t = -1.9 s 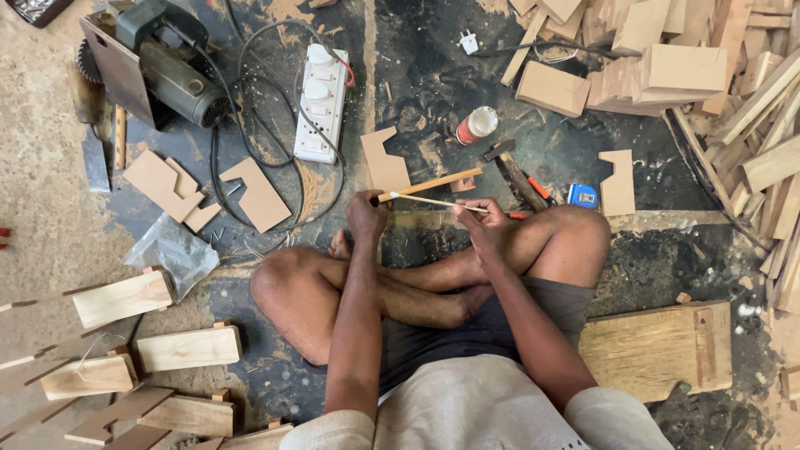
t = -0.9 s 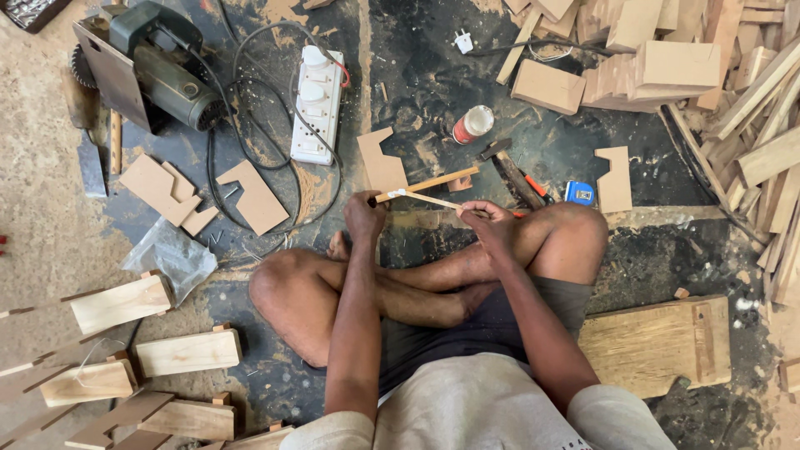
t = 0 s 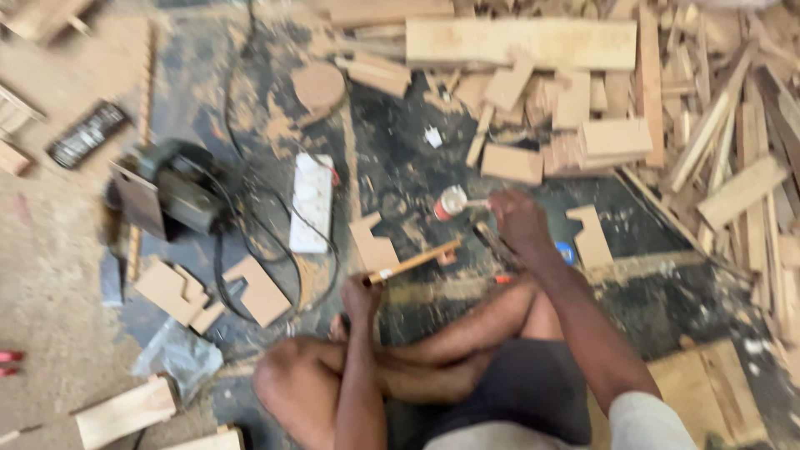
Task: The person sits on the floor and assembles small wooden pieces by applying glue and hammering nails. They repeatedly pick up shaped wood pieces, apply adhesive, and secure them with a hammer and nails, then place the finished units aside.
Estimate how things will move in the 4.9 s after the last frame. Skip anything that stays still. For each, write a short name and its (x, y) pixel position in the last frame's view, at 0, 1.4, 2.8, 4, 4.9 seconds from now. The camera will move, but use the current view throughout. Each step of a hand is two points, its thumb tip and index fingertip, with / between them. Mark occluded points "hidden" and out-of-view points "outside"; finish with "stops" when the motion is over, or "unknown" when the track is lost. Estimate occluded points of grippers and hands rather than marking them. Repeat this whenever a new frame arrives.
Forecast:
thin wooden glue applicator stick: (476, 202) (477, 200) (434, 264) (417, 275) (416, 281)
right hand: (494, 204)/(491, 202) (492, 194)/(494, 191) (453, 272)/(449, 258) (440, 279)/(435, 271) (436, 282)/(434, 280)

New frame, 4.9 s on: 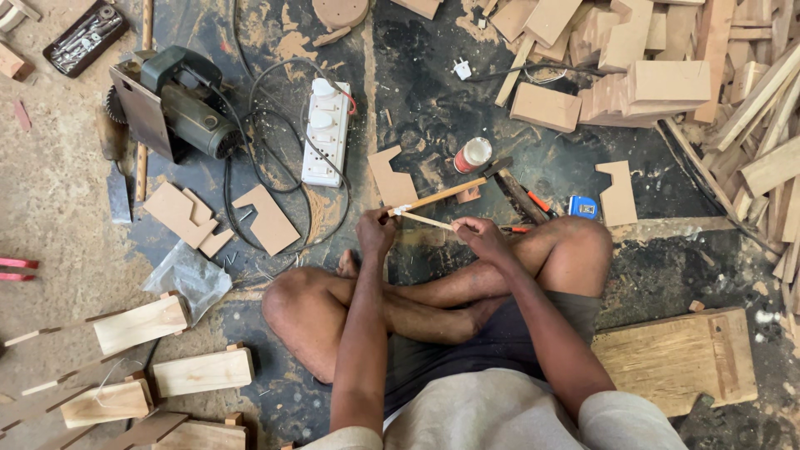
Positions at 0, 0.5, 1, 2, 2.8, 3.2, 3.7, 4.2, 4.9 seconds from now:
thin wooden glue applicator stick: (429, 221) (433, 221) (509, 155) (484, 159) (517, 166) (485, 188) (434, 215) (438, 213) (450, 212)
right hand: (450, 223)/(448, 222) (456, 226)/(450, 225) (531, 164)/(529, 159) (492, 148)/(495, 147) (546, 165)/(546, 164) (514, 193)/(512, 189) (457, 219)/(455, 210) (465, 219)/(465, 210) (472, 218)/(472, 211)

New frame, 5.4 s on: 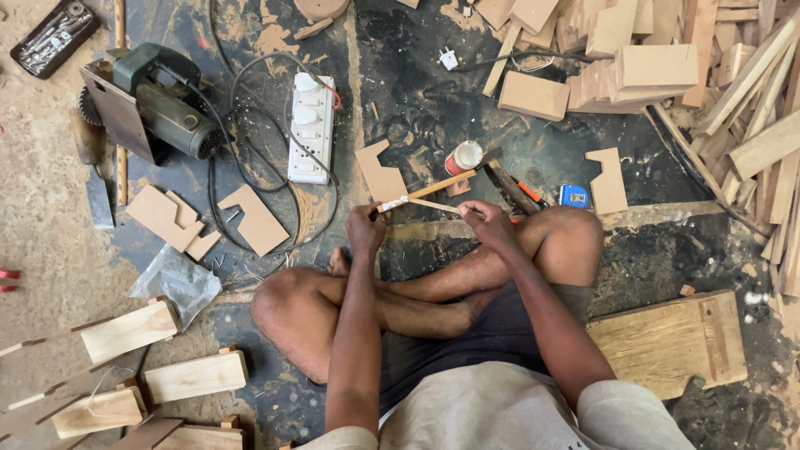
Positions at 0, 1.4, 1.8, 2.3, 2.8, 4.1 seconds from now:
thin wooden glue applicator stick: (441, 206) (474, 152) (488, 147) stops
right hand: (459, 208)/(459, 204) (478, 152)/(486, 142) (446, 204)/(456, 168) (408, 242)/(411, 197) (408, 240)/(407, 197) (420, 238)/(421, 193)

